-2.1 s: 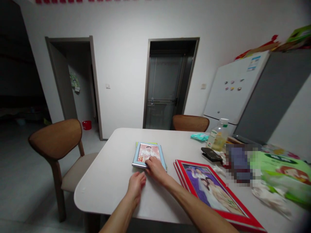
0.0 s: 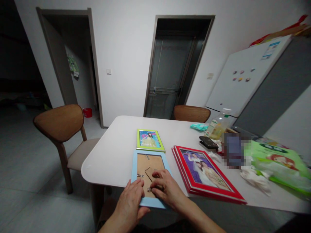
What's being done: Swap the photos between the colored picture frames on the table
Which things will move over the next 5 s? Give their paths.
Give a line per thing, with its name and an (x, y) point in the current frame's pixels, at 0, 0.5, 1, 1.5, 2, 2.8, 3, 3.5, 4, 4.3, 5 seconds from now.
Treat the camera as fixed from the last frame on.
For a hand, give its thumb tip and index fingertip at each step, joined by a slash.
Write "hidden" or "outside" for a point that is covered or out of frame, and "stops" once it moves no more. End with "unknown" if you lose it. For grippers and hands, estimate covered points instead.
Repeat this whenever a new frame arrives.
light blue picture frame: (151, 178) (152, 177) (152, 179) (153, 178) (152, 177) (154, 177) (156, 176) (159, 170) (156, 175) stops
larger brown backing board with stand: (151, 177) (153, 176) (151, 178) (152, 177) (153, 174) (117, 169) (118, 170) (112, 170) stops
pink portrait photo with cream paper back: hidden hidden hidden hidden hidden (154, 176) (155, 175) (147, 156) (131, 170) (132, 171) (139, 162)
left hand: (144, 210)/(147, 192) (143, 210)/(147, 193) (144, 211)/(147, 193) (143, 211)/(147, 191) (142, 208)/(145, 188) (107, 166)/(107, 160) (119, 169)/(118, 158) (146, 173)/(150, 158) (117, 181)/(117, 173) (128, 189)/(130, 174) (132, 168)/(132, 158)
right hand: (153, 189)/(149, 188) (139, 173)/(138, 173) (148, 158)/(148, 160) (154, 171)/(152, 169) (160, 182)/(156, 171) (168, 172)/(167, 162) (168, 167)/(168, 157) (167, 161)/(170, 151) (168, 171)/(167, 168) (157, 168)/(155, 160) (150, 162)/(152, 155)

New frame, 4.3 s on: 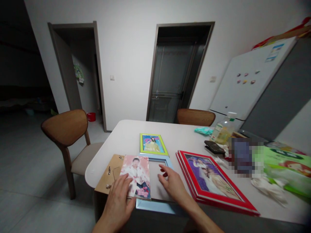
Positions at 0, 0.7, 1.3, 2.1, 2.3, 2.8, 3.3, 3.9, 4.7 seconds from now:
larger brown backing board with stand: (114, 175) (114, 175) (114, 175) (114, 175) (119, 175) (139, 170) (162, 179) (161, 181) (161, 183)
pink portrait photo with cream paper back: (136, 177) (142, 168) (159, 179) (157, 180) (160, 179) (162, 176) hidden hidden hidden
left hand: (131, 196)/(133, 180) (136, 173)/(136, 164) (149, 201)/(153, 185) (131, 202)/(138, 184) (106, 198)/(111, 179) (128, 191)/(127, 179) (154, 199)/(155, 192) (158, 216)/(154, 196) (158, 215)/(154, 197)
right hand: (160, 175)/(159, 165) (154, 168)/(155, 160) (169, 172)/(165, 162) (163, 174)/(162, 172) (142, 182)/(140, 176) (144, 190)/(140, 173) (173, 196)/(166, 184) (169, 176)/(165, 176) (170, 185)/(164, 181)

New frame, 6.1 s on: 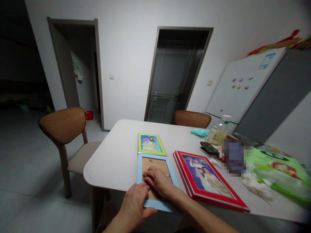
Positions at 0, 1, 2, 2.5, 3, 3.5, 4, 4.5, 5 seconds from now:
light blue picture frame: (156, 180) (159, 174) (211, 175) (195, 161) (199, 163) stops
pink portrait photo with cream paper back: hidden hidden (210, 174) (194, 161) (198, 163) stops
lime green picture frame: (152, 144) (152, 144) (152, 144) (152, 144) (149, 156) (149, 162) (143, 157) (147, 161) (148, 161)
smaller brown backing board with stand: hidden hidden hidden hidden hidden hidden (143, 156) (147, 160) (148, 160)
blue photo of woman in yellow dress with cream paper back: (152, 144) (152, 144) (152, 144) (152, 144) (149, 155) (149, 161) hidden hidden hidden
left hand: (153, 215)/(151, 197) (155, 204)/(160, 185) (200, 201)/(192, 175) (177, 172)/(170, 153) (161, 190)/(155, 166) (144, 180)/(150, 167) (138, 170)/(130, 158) (138, 178)/(133, 164) (141, 182)/(141, 174)
right hand: (147, 174)/(146, 177) (176, 160)/(173, 158) (222, 171)/(216, 165) (194, 150)/(192, 145) (160, 161)/(157, 156) (181, 171)/(176, 165) (150, 168)/(148, 160) (154, 171)/(149, 168) (145, 169)/(144, 169)

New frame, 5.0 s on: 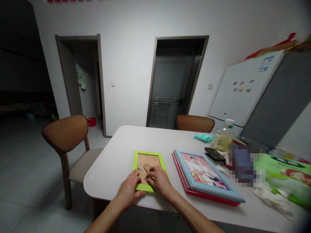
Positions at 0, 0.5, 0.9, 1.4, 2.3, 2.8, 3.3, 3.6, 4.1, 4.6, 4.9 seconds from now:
lime green picture frame: (150, 170) (151, 170) (151, 171) (150, 172) (150, 172) (151, 173) (152, 174) (152, 171) (154, 172) (154, 165) (154, 170)
smaller brown backing board with stand: (150, 169) (150, 168) (150, 170) (150, 170) (149, 171) (151, 171) (136, 161) (118, 166) (118, 169) stops
blue photo of woman in yellow dress with cream paper back: hidden hidden hidden hidden hidden hidden hidden (152, 171) (153, 171) (153, 163) (140, 160)
left hand: (142, 193)/(142, 184) (142, 193)/(143, 179) (141, 193)/(142, 178) (141, 193)/(142, 177) (142, 194)/(142, 178) (142, 194)/(143, 180) (129, 166)/(129, 159) (111, 169)/(111, 163) (120, 175)/(123, 169) (164, 177)/(157, 157) (135, 160)/(135, 150)
right hand: (147, 178)/(146, 178) (140, 166)/(139, 167) (154, 165)/(151, 162) (161, 166)/(158, 168) (149, 159)/(147, 154) (152, 174)/(151, 168) (142, 164)/(141, 159) (160, 167)/(160, 162) (167, 170)/(168, 159) (163, 159)/(168, 150) (167, 167)/(168, 158)

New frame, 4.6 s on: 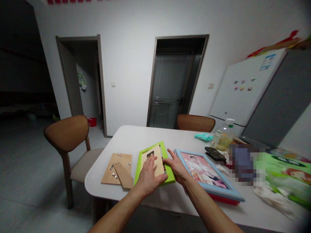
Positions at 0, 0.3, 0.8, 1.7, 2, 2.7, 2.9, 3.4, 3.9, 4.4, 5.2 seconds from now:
blue photo of woman in yellow dress with cream paper back: (153, 162) (140, 160) (135, 167) (136, 167) (135, 166) (155, 165) (158, 169) stops
left hand: (164, 176)/(157, 157) (135, 160)/(135, 150) (117, 173)/(119, 166) (137, 182)/(143, 172) (138, 181)/(143, 167) (140, 165)/(138, 157) (145, 179)/(145, 168) (148, 185)/(150, 179) (148, 184)/(150, 183) (148, 181)/(151, 180) (109, 185)/(112, 171)
right hand: (163, 159)/(168, 150) (167, 167)/(168, 157) (169, 171)/(167, 165) (148, 167)/(146, 160) (145, 164)/(145, 156) (162, 164)/(157, 160) (166, 166)/(160, 162) (163, 163)/(162, 164) (164, 169)/(165, 166) (164, 169)/(164, 169) (121, 181)/(121, 168)

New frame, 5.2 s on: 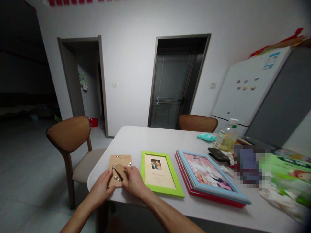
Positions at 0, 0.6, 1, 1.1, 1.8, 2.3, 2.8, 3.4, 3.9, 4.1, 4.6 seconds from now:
smaller brown backing board with stand: (120, 170) (157, 168) (157, 170) stops
left hand: (112, 186)/(114, 172) (153, 183)/(151, 168) (156, 188)/(154, 180) (156, 191)/(154, 178) (155, 192)/(152, 178) (153, 192)/(152, 178) (154, 192)/(152, 178) (153, 193)/(152, 184) (153, 193)/(151, 182) (152, 194)/(151, 181) (154, 196)/(150, 178)
right hand: (124, 182)/(124, 169) (166, 177)/(161, 172) (166, 182)/(162, 176) (166, 180)/(162, 176) (169, 169)/(166, 169) (162, 178)/(158, 176) (162, 193)/(155, 187) (150, 172)/(146, 171) (150, 166)/(149, 166) (153, 159)/(152, 159) (153, 156)/(153, 157)

